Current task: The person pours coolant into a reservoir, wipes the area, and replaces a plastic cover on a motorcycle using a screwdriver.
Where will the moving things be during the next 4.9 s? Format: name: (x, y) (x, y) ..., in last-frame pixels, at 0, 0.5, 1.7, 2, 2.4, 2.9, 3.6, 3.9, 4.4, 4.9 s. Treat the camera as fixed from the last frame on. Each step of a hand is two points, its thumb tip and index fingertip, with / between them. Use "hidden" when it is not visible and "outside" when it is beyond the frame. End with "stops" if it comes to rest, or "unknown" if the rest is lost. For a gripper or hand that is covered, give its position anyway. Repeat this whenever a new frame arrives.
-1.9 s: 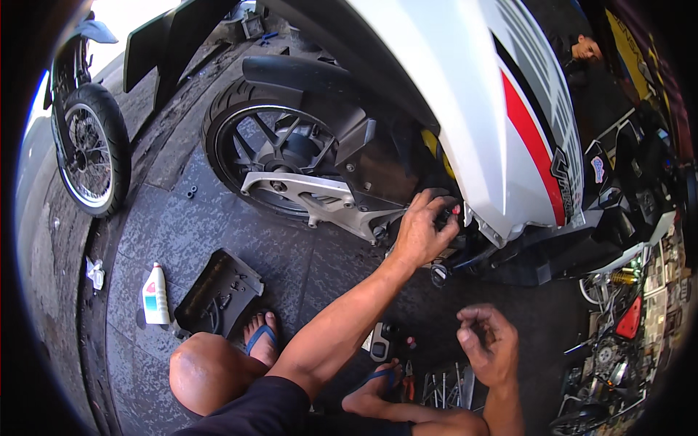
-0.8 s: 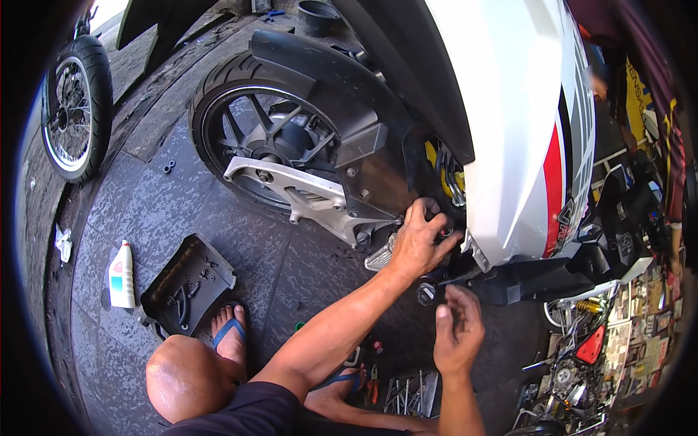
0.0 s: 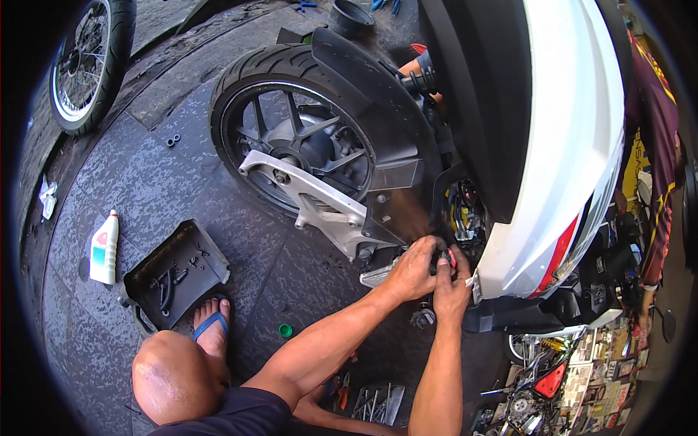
left hand: (446, 267)/(440, 241) (446, 270)/(445, 243) (442, 271)/(438, 236) (440, 272)/(437, 236) (442, 270)/(437, 241) (451, 275)/(441, 251) (438, 250)/(437, 235) (417, 206)/(437, 215) (436, 246)/(442, 226) (424, 213)/(437, 225)
right hand: (442, 260)/(454, 249) (444, 263)/(458, 252) (438, 257)/(456, 254) (439, 255)/(452, 255) (436, 257)/(454, 258) (460, 274)/(455, 259) (394, 392)/(383, 372) (408, 412)/(393, 384) (396, 413)/(376, 389) (404, 412)/(384, 391)

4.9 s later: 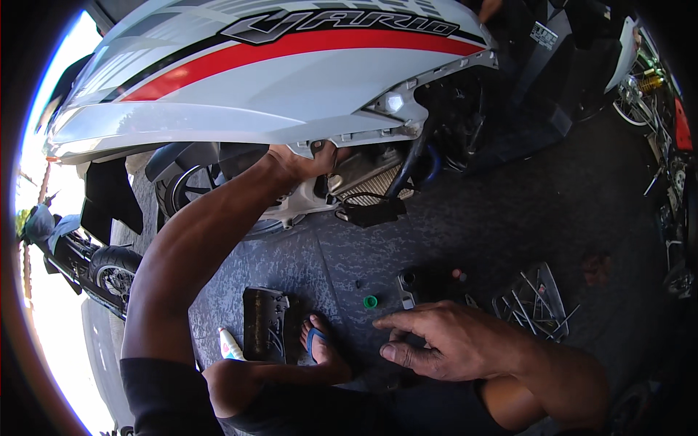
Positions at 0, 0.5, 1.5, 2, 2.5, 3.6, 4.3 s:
left hand: (319, 123)/(344, 113) (355, 106)/(375, 84) (324, 140)/(334, 125) (280, 219)/(279, 214) (282, 158)/(282, 173) (299, 154)/(308, 129) (308, 321)/(301, 315)
right hand: (384, 352)/(385, 326) (416, 369)/(410, 330) (390, 355)/(396, 334) (438, 343)/(430, 318) (456, 318)/(447, 300) (471, 295)/(468, 290) (458, 278)/(461, 270)

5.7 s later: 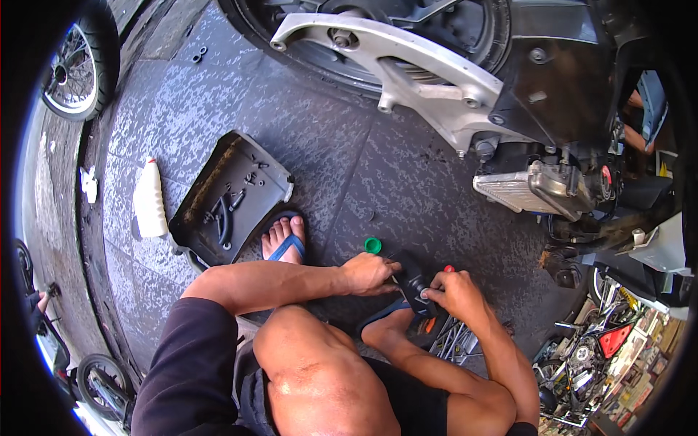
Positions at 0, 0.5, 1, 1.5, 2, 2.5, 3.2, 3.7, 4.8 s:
green bottle cap: (373, 245) (373, 245) (373, 245) (373, 245) (427, 246) (477, 278) (420, 287) (422, 292) (415, 291)
black coolant bottle: (412, 282) (412, 282) (412, 282) (412, 282) (412, 282) (419, 283) (401, 272) stops
left hand: (393, 288)/(394, 269) (359, 281)/(354, 271) (361, 254)/(354, 246) (356, 256)/(361, 231) (427, 242)/(416, 247) (422, 319)/(425, 311) (402, 328)/(424, 319) stops
right hand: (427, 289)/(436, 285) (425, 296)/(436, 293) (424, 291)/(435, 286) (435, 286)/(434, 280) (441, 280)/(454, 254) (464, 287)/(476, 263) (416, 288)/(435, 292) (418, 283)/(433, 291) (413, 281)/(431, 286)

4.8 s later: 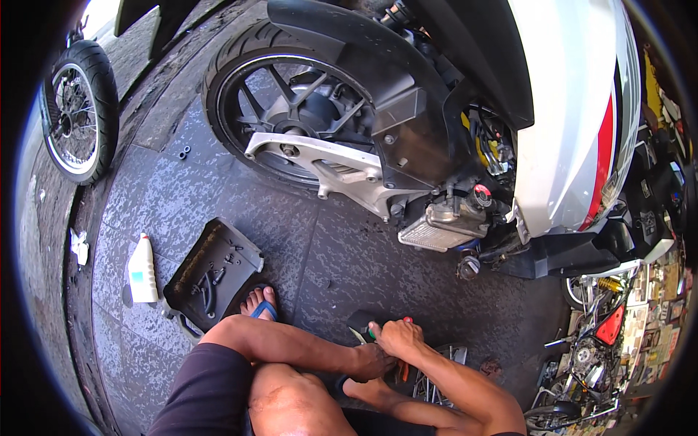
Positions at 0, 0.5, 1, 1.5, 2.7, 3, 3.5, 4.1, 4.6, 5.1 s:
green bottle cap: (373, 332) (379, 327) (392, 323) (397, 324) outside outside outside outside hidden hidden
black coolant bottle: (364, 330) (365, 326) (372, 326) (373, 327) (389, 430) outside (398, 433) outside hidden hidden
left hand: (373, 372)/(394, 361) (366, 373)/(394, 360) (364, 370)/(387, 357) (381, 327)/(379, 321) (344, 108)/(340, 108) (351, 210)/(347, 216) (322, 295)/(313, 292) (319, 298)/(308, 287) (356, 303)/(349, 296) (399, 324)/(391, 317)
right hand: (371, 328)/(390, 332) (374, 326)/(390, 331) (381, 319)/(397, 328) (375, 339)/(387, 343) outside outside outside (421, 390)/(424, 389) (438, 368)/(445, 364) (505, 367)/(509, 359)

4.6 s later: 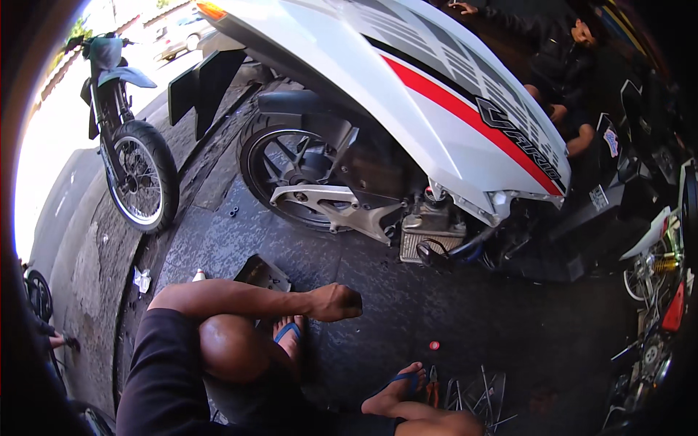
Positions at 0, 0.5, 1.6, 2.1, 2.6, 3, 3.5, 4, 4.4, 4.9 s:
red and black handled screwdriver: hidden hidden (347, 225) (332, 212) (333, 212) (320, 200) (330, 212) (341, 228) (343, 230) (354, 249)
small metal screw: (344, 167) (344, 167) (344, 167) (347, 171) (347, 171) (334, 162) (345, 171) (359, 181) (359, 181) (365, 187)
left hand: (361, 312)/(359, 309) (393, 326)/(392, 324) (359, 190)/(369, 198) (363, 189)/(362, 185) (367, 184)/(366, 186) (359, 184)/(359, 194) (362, 184)/(367, 198) (359, 182)/(371, 196) (358, 183)/(370, 196) (354, 178)/(372, 191)
right hand: (478, 397)/(487, 393) (536, 381)/(544, 372) (354, 253)/(364, 249) (354, 242)/(350, 232) (335, 251)/(365, 242) (327, 243)/(350, 222) (342, 250)/(358, 243) (364, 264)/(352, 259) (365, 268)/(349, 264) (353, 281)/(375, 274)

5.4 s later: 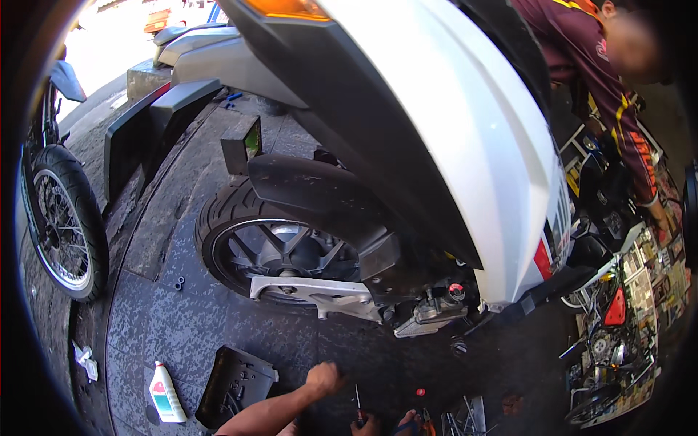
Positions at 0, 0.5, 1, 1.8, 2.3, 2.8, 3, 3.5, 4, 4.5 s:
angular black plastic cover: (393, 268) (389, 266) (384, 260) (392, 255) (394, 257) (393, 259) (390, 265) (400, 298) (388, 295) (382, 291)
left hand: (347, 375)/(332, 375) (370, 298)/(351, 269) (375, 277)/(358, 246) (377, 275)/(365, 238) (376, 275)/(367, 235) (379, 278)/(366, 237) (377, 281)/(365, 241) (390, 326)/(371, 285) (382, 326)/(366, 296) (383, 325)/(359, 289)
right hand: (348, 414)/(359, 405) (394, 292)/(419, 249) (390, 278)/(405, 229) (387, 280)/(414, 225) (389, 279)/(413, 227) (398, 270)/(418, 232) (418, 292)/(432, 274) (350, 378)/(347, 371) (385, 364)/(370, 360) (397, 308)/(379, 294)

